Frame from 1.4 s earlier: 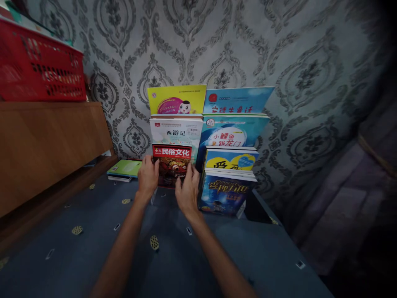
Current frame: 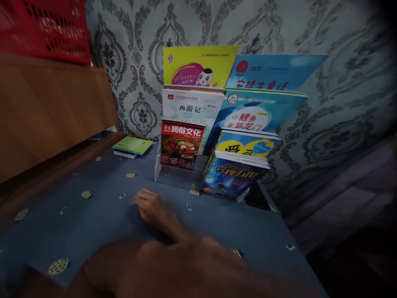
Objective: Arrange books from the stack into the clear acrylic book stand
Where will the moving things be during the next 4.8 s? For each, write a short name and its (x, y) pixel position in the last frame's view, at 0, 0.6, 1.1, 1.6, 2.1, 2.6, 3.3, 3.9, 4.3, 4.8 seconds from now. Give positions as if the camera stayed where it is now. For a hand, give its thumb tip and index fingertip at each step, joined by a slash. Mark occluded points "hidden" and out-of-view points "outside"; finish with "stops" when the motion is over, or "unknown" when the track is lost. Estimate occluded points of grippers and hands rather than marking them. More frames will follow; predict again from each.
green book with guitar-playing boy cover: (133, 146) (133, 146) (131, 144) (133, 146) (129, 152) (120, 171) (125, 196) (151, 229) (182, 250) (213, 264)
right hand: (140, 202)/(132, 207) (140, 213)/(134, 218) (138, 210)/(131, 214) (138, 210)/(130, 214) (138, 209)/(132, 214) (140, 205)/(131, 206) (131, 203)/(130, 201) (182, 217)/(176, 213) (214, 225)/(206, 218) (239, 236)/(228, 229)

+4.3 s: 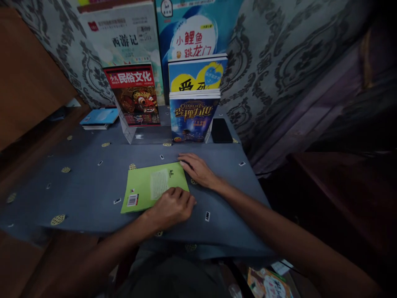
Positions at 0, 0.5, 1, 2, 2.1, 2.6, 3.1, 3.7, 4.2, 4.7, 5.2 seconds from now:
green book with guitar-playing boy cover: (155, 185) (181, 188) (182, 190) (181, 189) (181, 189) (181, 189) (181, 189) (181, 189) (184, 180) (186, 177) (186, 185)
left hand: (193, 200)/(186, 203) (219, 222)/(216, 218) (155, 175)/(158, 169) (155, 167)/(158, 169) (156, 167)/(158, 169) (154, 165)/(157, 164) (157, 172)/(159, 166) (186, 218)/(189, 187) (180, 197)/(181, 197) (172, 161)/(167, 171) (171, 166)/(171, 162)
right hand: (180, 162)/(175, 160) (200, 165)/(192, 163) (193, 169)/(186, 168) (162, 220)/(152, 211) (149, 229)/(141, 218) (166, 182)/(160, 170) (194, 193)/(189, 172) (200, 165)/(199, 153) (209, 162)/(199, 167) (222, 150)/(201, 165) (209, 167)/(204, 160)

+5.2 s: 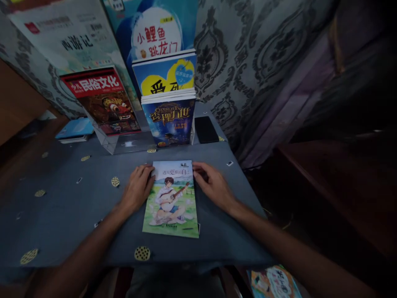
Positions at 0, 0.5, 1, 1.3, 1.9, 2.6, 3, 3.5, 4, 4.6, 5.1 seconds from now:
left hand: (154, 176)/(155, 171) (151, 185)/(157, 177) (152, 182)/(157, 177) (150, 183)/(157, 175) (150, 169)/(154, 169) (150, 169)/(153, 168) (151, 169)/(154, 167) (157, 173)/(157, 166) (172, 186)/(170, 172) (150, 169)/(148, 162) unknown
right hand: (193, 173)/(189, 166) (191, 178)/(185, 174) (164, 181)/(159, 172) (139, 181)/(141, 166) (178, 174)/(176, 161) (149, 290)/(140, 242) (150, 269)/(149, 225) (175, 205)/(176, 180) (175, 180)/(175, 164) (177, 185)/(176, 168) (177, 177)/(186, 159)

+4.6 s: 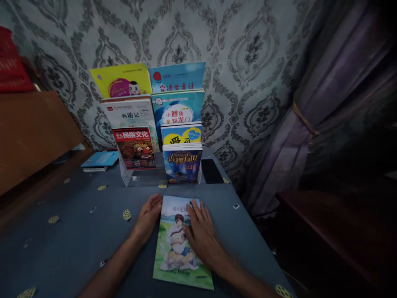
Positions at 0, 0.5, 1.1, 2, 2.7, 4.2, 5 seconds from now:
green book with guitar-playing boy cover: (182, 238) (178, 235) (151, 205) (142, 194) (113, 148) (131, 151) (132, 149)
right hand: (185, 223)/(184, 205) (187, 214)/(194, 197) (174, 193)/(171, 198) (163, 194)/(162, 196) (145, 150)/(141, 147) (147, 156)/(152, 145) (147, 158)/(152, 147)

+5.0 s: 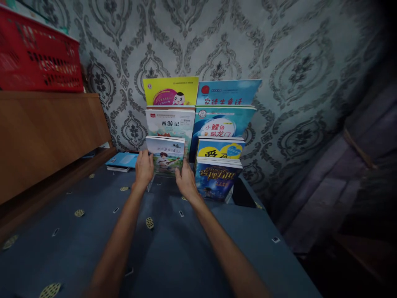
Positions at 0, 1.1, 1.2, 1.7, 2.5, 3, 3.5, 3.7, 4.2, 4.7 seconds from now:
left hand: (151, 154)/(152, 156) (150, 150)/(152, 152) (151, 150)/(151, 151) (152, 150)/(151, 150) (152, 150)/(150, 150) (152, 151)/(151, 151) (148, 148)/(148, 148) (147, 147)/(148, 148) (136, 150)/(140, 146) (131, 169)/(129, 162)
right hand: (176, 168)/(181, 156) (177, 168)/(181, 156) (178, 168)/(181, 156) (179, 166)/(183, 152) (179, 167)/(177, 155) (178, 167)/(178, 153) (177, 168)/(177, 155) (177, 168)/(177, 157) (178, 168)/(176, 162) (161, 196)/(155, 193)

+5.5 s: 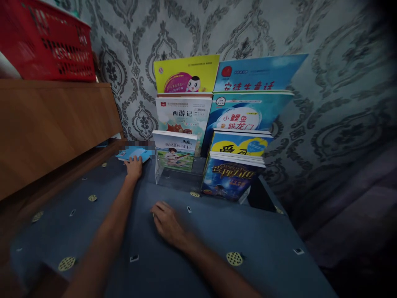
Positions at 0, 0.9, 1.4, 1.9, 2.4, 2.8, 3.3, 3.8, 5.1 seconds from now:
light blue paperback book: (135, 153) (124, 182) (134, 219) (180, 257) (181, 255) stops
left hand: (139, 163)/(140, 157) (121, 197)/(127, 188) (138, 239)/(147, 223) outside/(216, 278) (150, 222)/(162, 211) (151, 219)/(161, 207) (156, 223)/(159, 207) (164, 241)/(165, 220) (183, 293)/(189, 263)
right hand: (156, 214)/(149, 218) (154, 215)/(149, 219) (158, 226)/(149, 223) (202, 245)/(192, 239) (188, 269)/(175, 263) outside/(131, 270) (163, 248)/(160, 225) (208, 251)/(197, 229) (216, 229)/(207, 213)

